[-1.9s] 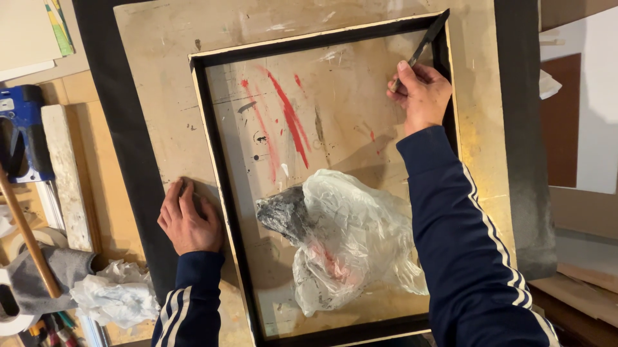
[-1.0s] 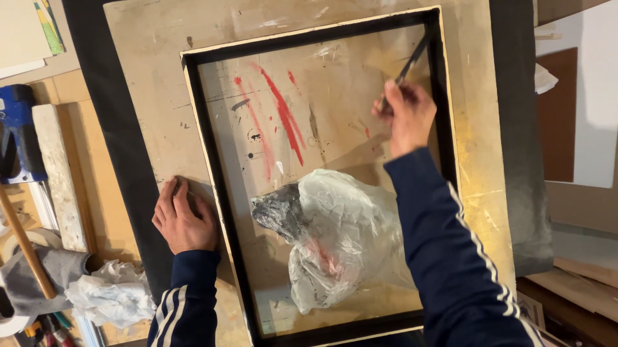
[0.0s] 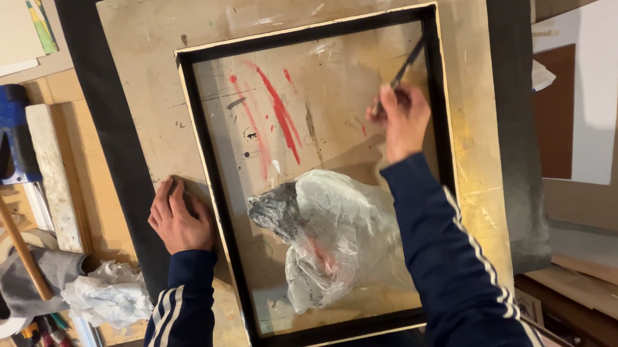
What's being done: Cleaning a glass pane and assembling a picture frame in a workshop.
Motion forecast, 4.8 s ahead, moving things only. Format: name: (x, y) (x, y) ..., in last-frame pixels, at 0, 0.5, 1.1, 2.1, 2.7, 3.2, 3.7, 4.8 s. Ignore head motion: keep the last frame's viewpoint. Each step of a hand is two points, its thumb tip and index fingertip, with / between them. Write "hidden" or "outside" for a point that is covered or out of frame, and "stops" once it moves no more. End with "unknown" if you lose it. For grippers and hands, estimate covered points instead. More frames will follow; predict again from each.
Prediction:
black foam brush: (403, 70) (361, 64) (362, 99) (405, 321) (353, 256) hidden hidden hidden
paint-stained white plastic bag: (325, 235) (325, 235) (325, 235) (336, 236) (366, 249) (341, 251) (314, 218) (307, 258)
left hand: (193, 198)/(179, 181) (194, 199)/(179, 181) (191, 199)/(176, 185) (335, 274)/(344, 261) (338, 285)/(370, 255) (269, 258)/(259, 248) (317, 237)/(286, 226) (285, 268)/(280, 255)
right hand: (386, 89)/(390, 90) (358, 78)/(360, 79) (358, 133)/(359, 123) (409, 343)/(404, 324) (365, 273)/(362, 256) (386, 245)/(387, 225) (327, 234)/(338, 218) (320, 270)/(328, 243)

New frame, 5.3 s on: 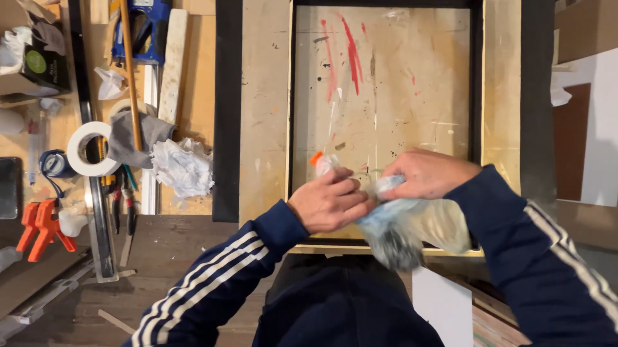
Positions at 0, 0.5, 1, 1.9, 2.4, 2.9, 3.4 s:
paint-stained white plastic bag: (396, 220) (364, 146) (331, 144) (190, 107) (189, 114) (73, 177) outside
left hand: (355, 207)/(368, 197) (354, 168)/(353, 150) (326, 175)/(314, 148) (209, 141)/(182, 119) (198, 143)/(176, 123) (156, 200)/(134, 193) outside
right hand: (385, 193)/(393, 187) (358, 206)/(356, 195) (339, 204)/(337, 184) (333, 214)/(332, 207) (410, 203)/(410, 195) (391, 210)/(386, 202) outside

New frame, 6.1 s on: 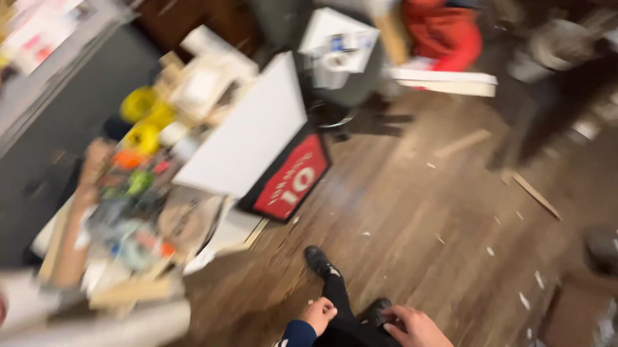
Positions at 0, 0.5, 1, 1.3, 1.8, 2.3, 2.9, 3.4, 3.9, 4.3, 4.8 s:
right hand: (389, 328)/(385, 312) outside outside outside outside outside outside outside outside outside outside

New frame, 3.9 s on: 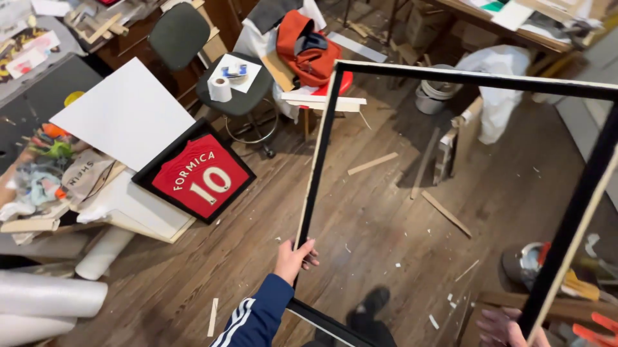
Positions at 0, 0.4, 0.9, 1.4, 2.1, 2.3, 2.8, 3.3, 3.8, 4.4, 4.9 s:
black wooden picture frame: (449, 222) (421, 131) (416, 78) (425, 17) outside outside outside outside outside outside outside
left hand: (310, 241)/(311, 242) (322, 177)/(321, 183) (337, 133)/(337, 137) (351, 65)/(352, 69) (375, 16)/(374, 20) outside outside outside outside outside outside
right hand: (513, 324)/(508, 314) (498, 194)/(490, 188) (496, 101)/(487, 101) (495, 23)/(490, 25) outside outside outside outside outside outside outside

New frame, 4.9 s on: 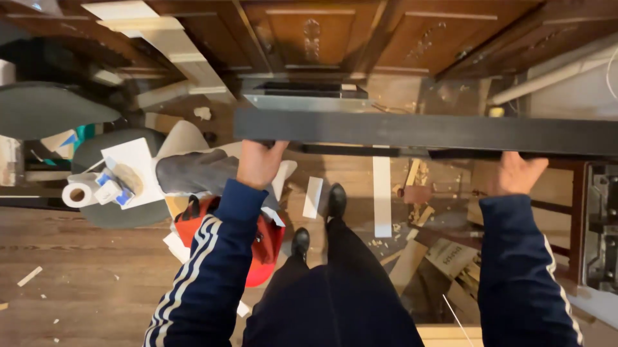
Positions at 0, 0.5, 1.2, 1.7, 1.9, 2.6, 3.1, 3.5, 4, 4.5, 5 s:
black wooden picture frame: (406, 140) (399, 172) (370, 186) (360, 174) (360, 170) (358, 162) (354, 149) (354, 161) (359, 159) (358, 150) (355, 139)
left hand: (286, 135)/(286, 130) (315, 195)/(304, 175) (307, 212)/(302, 199) (312, 201)/(302, 190) (312, 199)/(303, 187) (305, 191)/(296, 183) (305, 176)/(299, 177) (305, 199)/(301, 196) (309, 199)/(301, 194) (310, 178)/(299, 167) (305, 167)/(294, 158)
right hand: (515, 138)/(537, 133) (458, 145)/(463, 142) (416, 165)/(420, 158) (405, 157)/(407, 152) (405, 157)/(407, 151) (407, 151)/(407, 136) (397, 132)/(399, 120) (406, 140)/(402, 128) (412, 145)/(408, 131) (415, 146)/(416, 134) (401, 122)/(402, 110)

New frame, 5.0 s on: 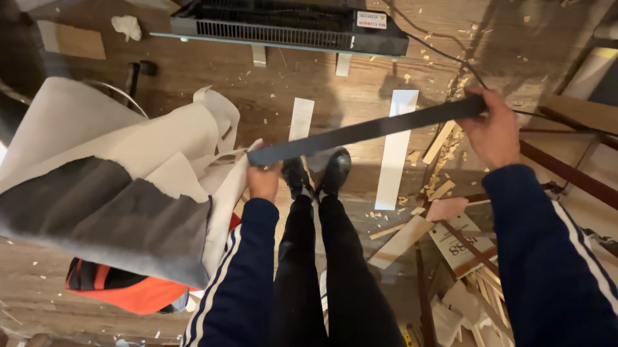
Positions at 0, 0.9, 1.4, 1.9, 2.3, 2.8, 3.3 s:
black wooden picture frame: (367, 130) (352, 96) (344, 98) (351, 159) (362, 169) (376, 188) outside
left hand: (281, 160)/(264, 143) (271, 122)/(257, 114) (265, 133)/(256, 120) (280, 202)/(271, 179) (284, 203)/(278, 180) (288, 223)/(277, 200) (290, 337)/(276, 300)
right hand: (460, 117)/(471, 91) (440, 69)/(459, 34) (413, 94)/(432, 40) (436, 188)/(432, 162) (468, 202)/(479, 156) (532, 191)/(503, 193) outside

